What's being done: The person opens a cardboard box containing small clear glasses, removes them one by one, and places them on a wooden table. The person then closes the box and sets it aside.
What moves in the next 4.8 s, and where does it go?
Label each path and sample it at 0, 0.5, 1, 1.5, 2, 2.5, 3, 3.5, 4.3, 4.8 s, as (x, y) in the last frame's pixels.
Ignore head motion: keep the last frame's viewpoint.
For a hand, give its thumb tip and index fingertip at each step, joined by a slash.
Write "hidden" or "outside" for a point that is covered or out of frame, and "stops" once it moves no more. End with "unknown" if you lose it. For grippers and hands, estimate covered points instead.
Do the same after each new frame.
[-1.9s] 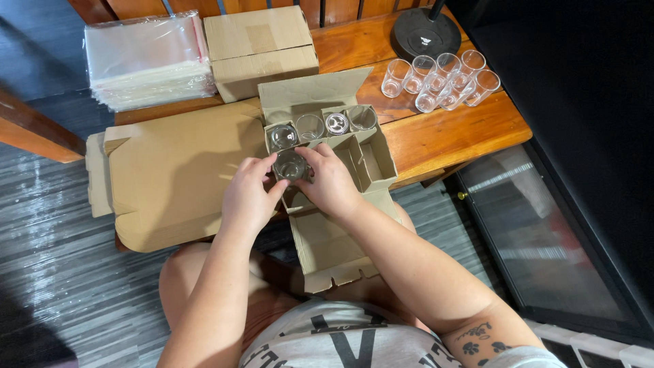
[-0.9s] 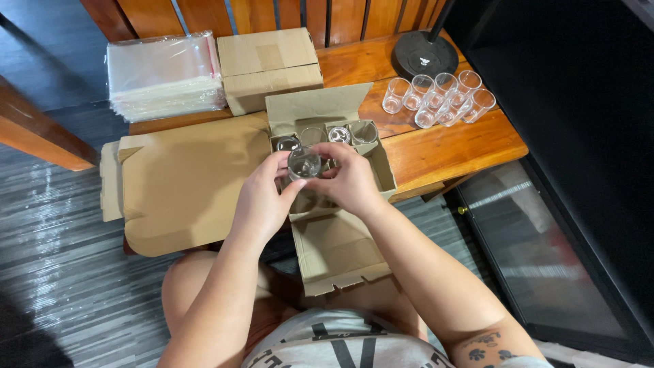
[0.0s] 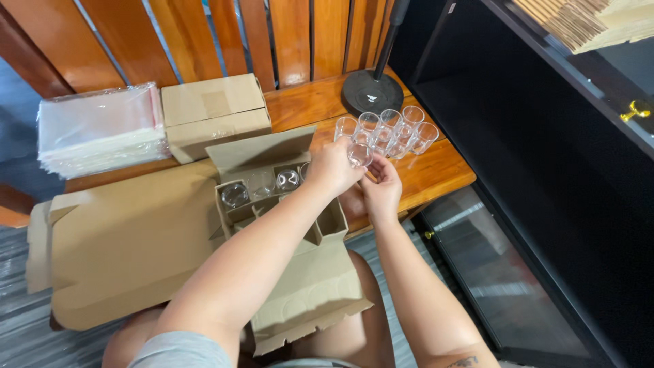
left hand: (364, 170)/(349, 152) (365, 163)/(348, 145) (365, 160)/(346, 142) (360, 172)/(345, 143) (241, 350)/(224, 320) (238, 336)/(237, 340) (246, 266)/(230, 247) (245, 242)/(236, 237) (243, 236)/(240, 235) (251, 211)/(247, 208)
right hand: (355, 167)/(372, 150) (358, 163)/(370, 152) (359, 160)/(370, 153) (369, 186)/(379, 179) (381, 307)/(379, 293) (352, 304)/(356, 294) (329, 231)/(330, 215) (323, 211)/(325, 209) (321, 209)/(324, 207) (341, 192)/(343, 186)

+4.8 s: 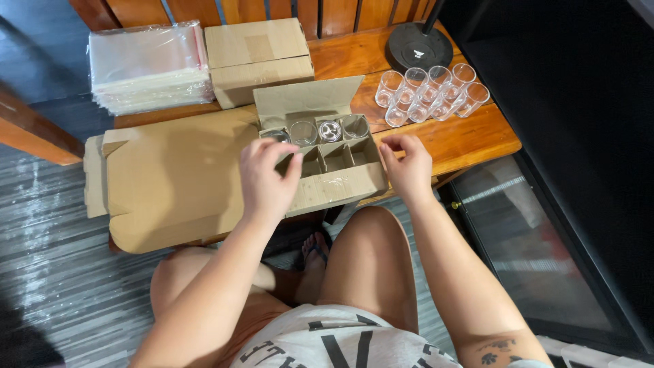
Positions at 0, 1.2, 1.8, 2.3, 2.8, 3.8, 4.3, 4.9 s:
small clear glass: (355, 128) (354, 127) (365, 113) (430, 107) (478, 126) (487, 119) stops
left hand: (298, 156)/(295, 152) (345, 138)/(343, 122) (362, 126)/(359, 99) (434, 119)/(421, 93) (476, 138)/(467, 118) (493, 135)/(471, 120) (468, 181)/(465, 168) (314, 118)/(320, 111)
right hand: (384, 147)/(386, 141) (364, 142)/(360, 118) (368, 133)/(374, 103) (416, 133)/(441, 95) (460, 132)/(493, 114) (467, 124)/(500, 111) (475, 152)/(499, 143) (347, 134)/(347, 118)

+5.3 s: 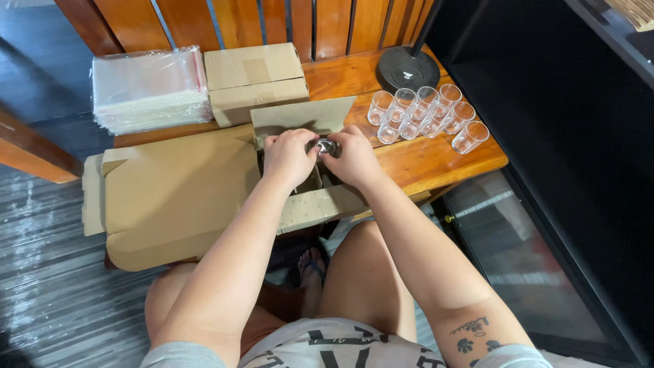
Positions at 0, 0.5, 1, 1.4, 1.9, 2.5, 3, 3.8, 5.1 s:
small clear glass: (325, 147) (325, 146) (325, 147) (325, 147) (326, 147) (323, 145) (330, 130) (412, 134) (453, 135)
left hand: (316, 149)/(317, 139) (316, 152)/(316, 141) (314, 153)/(315, 141) (314, 153)/(315, 141) (315, 152)/(315, 140) (316, 152)/(316, 140) (318, 137)/(319, 131) (413, 139)/(400, 140) (460, 152)/(440, 133)
right hand: (323, 156)/(329, 138) (321, 156)/(332, 138) (318, 157)/(331, 137) (319, 157)/(332, 137) (317, 156)/(332, 138) (318, 159)/(329, 142) (323, 140)/(336, 119) (410, 150)/(436, 127) (440, 145)/(462, 142)

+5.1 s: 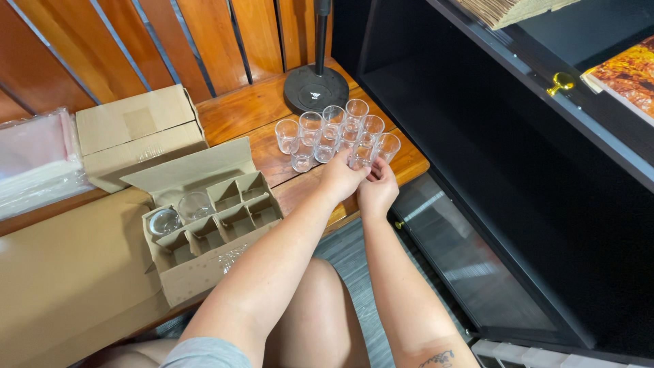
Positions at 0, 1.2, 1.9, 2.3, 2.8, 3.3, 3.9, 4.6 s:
left hand: (371, 170)/(352, 151) (167, 206)/(161, 194) (184, 217)/(176, 196) (183, 221)/(178, 195) (182, 222)/(177, 195) (183, 222)/(178, 196) (181, 222)/(176, 197) (187, 222)/(179, 202)
right hand: (350, 165)/(373, 158) (234, 188)/(227, 182) (207, 202)/(193, 191) (207, 205)/(195, 192) (206, 210)/(195, 192) (205, 211)/(196, 192) (205, 211)/(197, 192) (198, 216)/(194, 193)

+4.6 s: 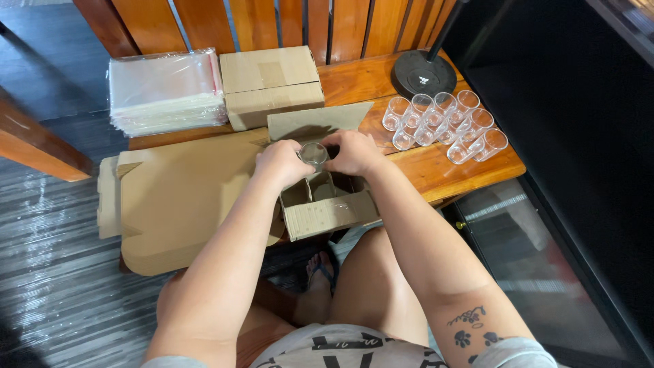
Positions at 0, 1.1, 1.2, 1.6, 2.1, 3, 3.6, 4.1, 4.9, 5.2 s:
small clear glass: (313, 155) (414, 151) (428, 153) (441, 151) (443, 146) (437, 147) stops
left hand: (313, 170)/(303, 152) (418, 165)/(410, 136) (429, 169)/(422, 141) (447, 166)/(435, 143) (446, 157)/(432, 138) (454, 176)/(435, 154) (276, 151)/(275, 144) (271, 169)/(270, 156) (279, 177)/(276, 155) (280, 179)/(276, 156)
right hand: (324, 167)/(320, 147) (405, 168)/(430, 138) (418, 170)/(443, 143) (431, 164)/(456, 152) (440, 157)/(459, 151) (449, 163)/(461, 162) (365, 141)/(364, 136) (297, 157)/(291, 151) (299, 170)/(292, 156) (290, 175)/(290, 157)

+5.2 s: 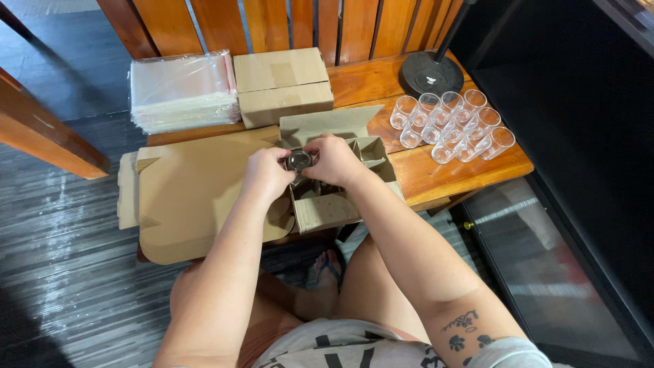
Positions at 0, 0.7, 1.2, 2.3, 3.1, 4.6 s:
small clear glass: (299, 160) (297, 156) (317, 128) (427, 153) stops
left hand: (293, 176)/(290, 154) (293, 172)/(287, 148) (317, 143)/(294, 122) (436, 162)/(422, 145) (437, 161)/(420, 144) (304, 178)/(312, 167)
right hand: (303, 173)/(303, 155) (299, 171)/(303, 145) (317, 143)/(329, 112) (425, 165)/(440, 153) (429, 161)/(436, 158) (384, 217)/(398, 193)

